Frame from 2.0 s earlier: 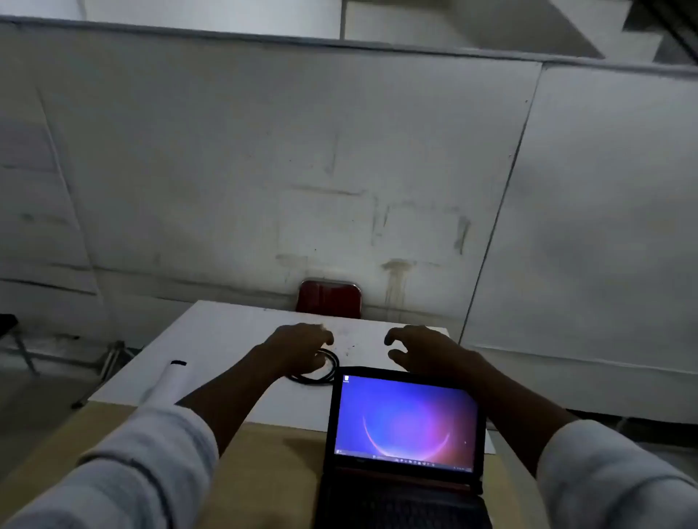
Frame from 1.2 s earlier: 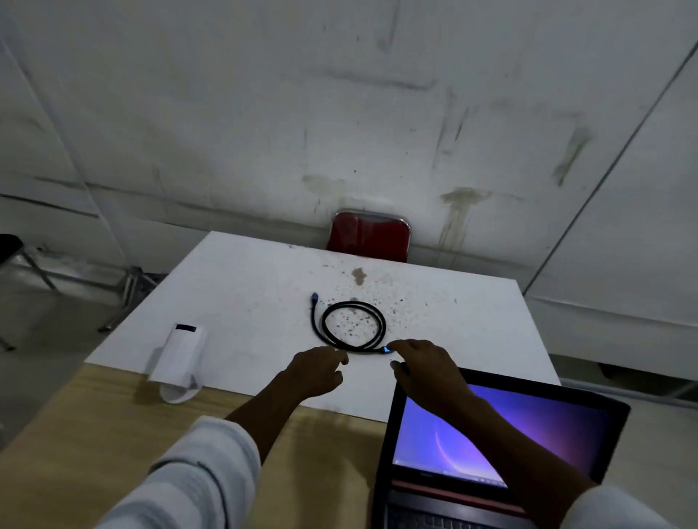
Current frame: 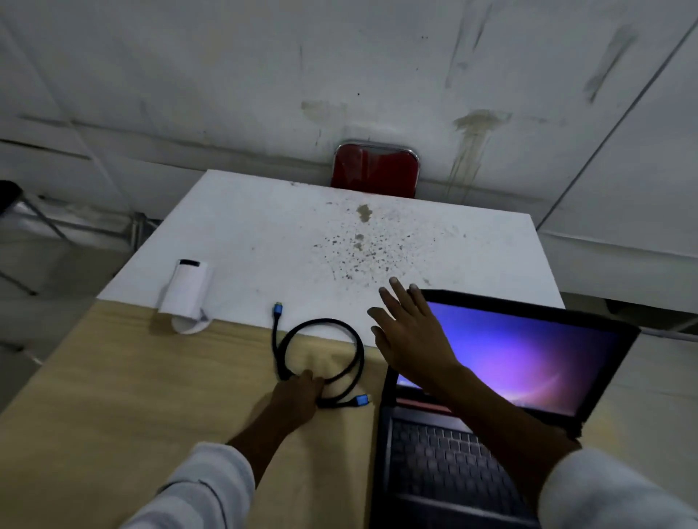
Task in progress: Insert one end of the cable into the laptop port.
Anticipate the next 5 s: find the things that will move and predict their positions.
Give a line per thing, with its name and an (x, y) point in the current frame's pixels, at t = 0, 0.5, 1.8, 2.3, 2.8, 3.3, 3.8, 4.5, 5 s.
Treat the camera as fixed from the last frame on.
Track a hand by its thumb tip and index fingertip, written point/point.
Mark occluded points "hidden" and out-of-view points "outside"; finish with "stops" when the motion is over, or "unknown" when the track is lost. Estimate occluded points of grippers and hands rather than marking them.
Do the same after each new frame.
black cable with blue plugs: (318, 362) (297, 421) (282, 427) (287, 445) (282, 455) (296, 411) (297, 409) (299, 396) (300, 397)
left hand: (312, 398)/(315, 385) (289, 501)/(294, 464) (276, 400)/(266, 422) (271, 390)/(273, 403) outside/(254, 518) (273, 492)/(292, 471) (344, 467)/(344, 456) (353, 460)/(356, 449) (358, 464)/(363, 450)
right hand: (379, 324)/(379, 314) (372, 478)/(362, 453) (346, 414)/(349, 379) (345, 445)/(344, 414) (331, 467)/(328, 449) (368, 468)/(366, 435) (379, 497)/(383, 436) (377, 498)/(387, 423) (376, 498)/(387, 423)

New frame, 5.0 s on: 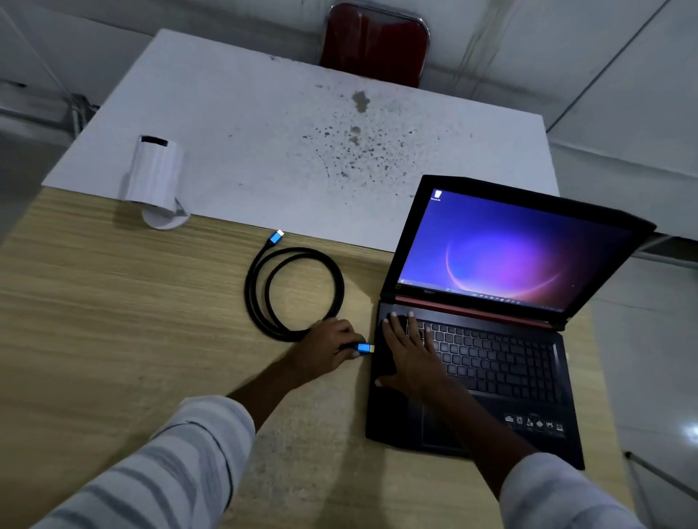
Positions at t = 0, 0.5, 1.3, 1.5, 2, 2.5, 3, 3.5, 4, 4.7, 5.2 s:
black cable with blue plugs: (294, 294) (295, 294) (294, 294) (293, 294) (293, 294) (293, 294) (295, 293) (296, 290) (295, 288) (294, 279) (294, 275)

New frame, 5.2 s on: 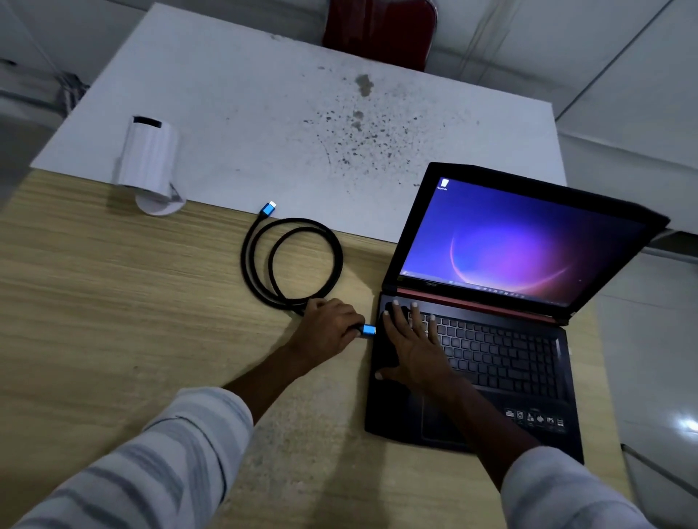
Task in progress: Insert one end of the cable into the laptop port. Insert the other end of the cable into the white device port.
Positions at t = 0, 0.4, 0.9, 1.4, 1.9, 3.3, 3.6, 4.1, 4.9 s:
black cable with blue plugs: (292, 265) (291, 264) (291, 263) (294, 264) (294, 264) (292, 275) (287, 279) (285, 280) (249, 275)
white cylindrical mini projector: (148, 160) (148, 160) (148, 160) (148, 160) (148, 160) (140, 219) (138, 231) (138, 237) (141, 245)
left hand: (356, 332)/(359, 326) (355, 330)/(359, 324) (356, 329)/(360, 323) (326, 334)/(326, 317) (248, 300)/(246, 284) (182, 232)/(135, 183) (178, 243)/(134, 196) (174, 240)/(134, 198) (169, 228)/(136, 199)
right hand: (375, 373)/(386, 308) (374, 373)/(386, 309) (374, 372)/(387, 308) (375, 372)/(387, 308) (322, 313)/(325, 290) (221, 330)/(214, 312) (216, 313)/(216, 293) (214, 312)/(218, 302) (168, 267)/(170, 276)

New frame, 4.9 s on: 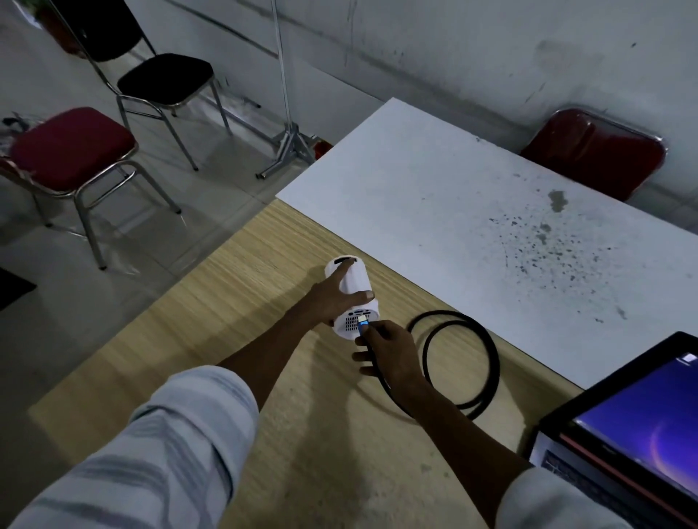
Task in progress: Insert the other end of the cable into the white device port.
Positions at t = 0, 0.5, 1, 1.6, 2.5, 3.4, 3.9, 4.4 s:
white cylindrical mini projector: (351, 297) (356, 305) (355, 305) (355, 305) (356, 305) (366, 298) (386, 290) (405, 275)
left hand: (379, 292)/(354, 255) (385, 299)/(356, 261) (386, 301)/(355, 261) (386, 304)/(354, 263) (382, 306)/(360, 270) (390, 311)/(357, 256) (389, 287)/(375, 285) (403, 273)/(401, 266)
right hand: (364, 324)/(358, 329) (372, 327)/(368, 333) (370, 327)/(367, 336) (370, 332)/(368, 335) (371, 329)/(371, 337) (383, 320)/(381, 325) (388, 301)/(389, 318) (394, 294)/(402, 297)

